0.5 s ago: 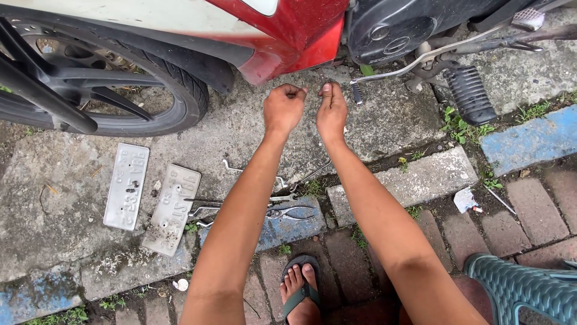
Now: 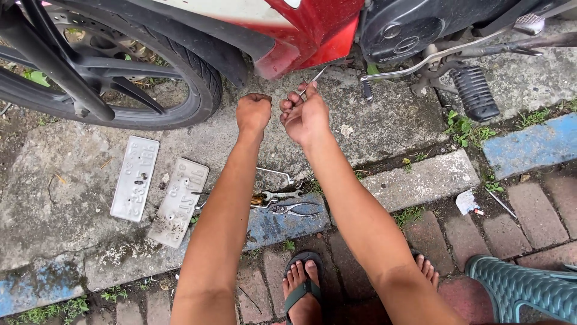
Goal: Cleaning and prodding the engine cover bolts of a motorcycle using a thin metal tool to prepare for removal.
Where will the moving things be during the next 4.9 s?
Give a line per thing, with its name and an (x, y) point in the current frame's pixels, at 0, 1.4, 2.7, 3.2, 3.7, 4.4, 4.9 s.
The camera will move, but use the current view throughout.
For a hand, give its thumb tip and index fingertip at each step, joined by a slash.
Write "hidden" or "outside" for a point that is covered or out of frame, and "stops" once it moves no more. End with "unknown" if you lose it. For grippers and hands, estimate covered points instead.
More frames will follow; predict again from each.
small silver wrench: (311, 84) (338, 74) (335, 85) (345, 78) (336, 75) (315, 81) (322, 108)
left hand: (268, 102)/(271, 102) (331, 68)/(331, 82) (299, 105)/(301, 101) (322, 83)/(320, 86) (326, 70)/(326, 82) (270, 102)/(277, 96) (287, 105)/(289, 98)
right hand: (317, 86)/(301, 91) (343, 83)/(335, 93) (342, 94)/(333, 103) (348, 79)/(344, 90) (341, 81)/(335, 92) (319, 85)/(301, 93) (331, 98)/(318, 111)

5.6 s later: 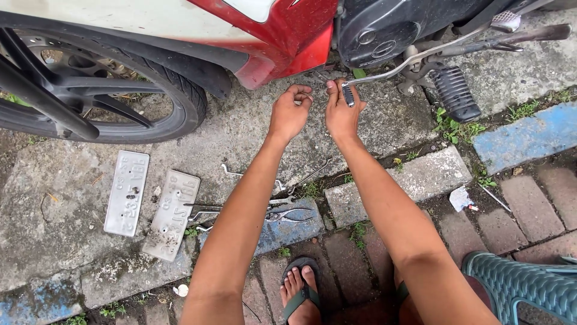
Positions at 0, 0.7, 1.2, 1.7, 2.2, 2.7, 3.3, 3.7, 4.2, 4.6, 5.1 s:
small silver wrench: (329, 78) (316, 94) (305, 102) (300, 94) (315, 92) (321, 86) (315, 84) (296, 88) (302, 107) (321, 85) (325, 80)
left hand: (309, 99)/(311, 91) (293, 103)/(295, 96) (284, 104)/(287, 97) (240, 118)/(246, 111) (305, 95)/(305, 90) (313, 79)/(316, 82) (311, 84)/(309, 88) (233, 117)/(240, 107) (256, 112)/(263, 103) (297, 102)/(303, 93) (319, 83)/(321, 81)
right hand: (331, 85)/(331, 95) (323, 88)/(316, 100) (316, 91)/(305, 103) (305, 97)/(287, 105) (325, 99)/(316, 106) (326, 89)/(317, 97) (322, 87)/(312, 96) (301, 90)/(285, 98) (307, 113)/(296, 124) (330, 92)/(324, 100) (333, 85)/(333, 88)

